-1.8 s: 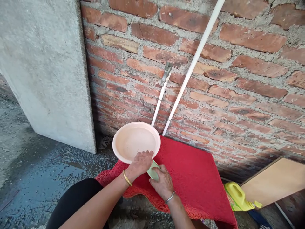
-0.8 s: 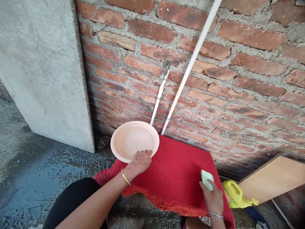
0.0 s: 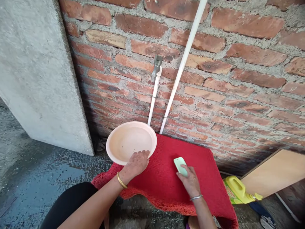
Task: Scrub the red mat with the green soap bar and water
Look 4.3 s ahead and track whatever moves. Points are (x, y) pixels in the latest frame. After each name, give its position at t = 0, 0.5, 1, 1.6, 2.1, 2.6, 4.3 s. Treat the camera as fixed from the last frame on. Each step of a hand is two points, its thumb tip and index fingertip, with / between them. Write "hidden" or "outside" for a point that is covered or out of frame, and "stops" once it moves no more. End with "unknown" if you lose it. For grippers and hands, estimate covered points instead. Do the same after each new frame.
light green soap-shaped scrub brush: (181, 167) (222, 184) (205, 174) (167, 163) (218, 181) (208, 174) hidden
right hand: (179, 173)/(179, 166) (216, 183)/(221, 184) (199, 176)/(204, 174) (165, 169)/(165, 162) (212, 180)/(215, 180) (203, 175)/(208, 174) unknown

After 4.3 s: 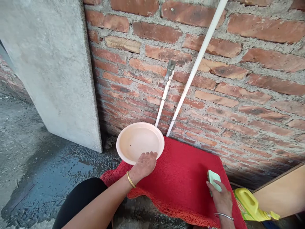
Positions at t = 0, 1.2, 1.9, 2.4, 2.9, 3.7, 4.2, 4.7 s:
light green soap-shaped scrub brush: hidden (216, 181) (184, 163) (181, 163) (226, 186) (169, 157) (192, 165) (181, 160)

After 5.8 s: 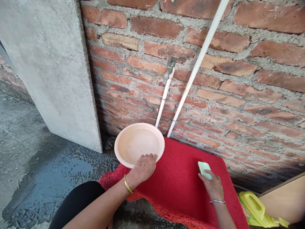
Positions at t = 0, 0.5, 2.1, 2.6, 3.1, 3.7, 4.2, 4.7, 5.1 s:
light green soap-shaped scrub brush: (205, 170) (224, 182) (214, 171) (170, 154) (178, 161) (189, 170) (176, 172) (237, 202) (186, 182)
right hand: (201, 173)/(204, 171) (214, 178)/(218, 179) (205, 169)/(209, 169) (168, 160)/(169, 155) unknown

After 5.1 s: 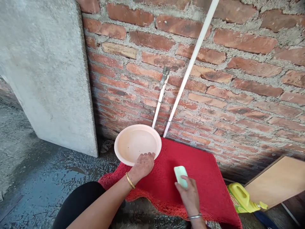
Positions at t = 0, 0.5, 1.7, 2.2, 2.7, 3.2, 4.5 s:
light green soap-shaped scrub brush: (181, 176) (168, 178) (154, 186) (218, 209) (204, 205) hidden hidden
right hand: (178, 181)/(180, 178) (166, 188)/(166, 180) (154, 198)/(152, 187) (213, 212)/(215, 208) (200, 211)/(203, 206) unknown

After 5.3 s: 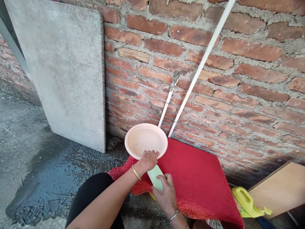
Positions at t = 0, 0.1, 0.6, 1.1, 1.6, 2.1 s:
light green soap-shaped scrub brush: (156, 177) (156, 178) (204, 196) (164, 173) (199, 184) (200, 190)
right hand: (157, 187)/(157, 179) (156, 187)/(156, 179) (197, 198)/(201, 195) (164, 181)/(164, 175) (195, 187)/(198, 186) (195, 192)/(199, 191)

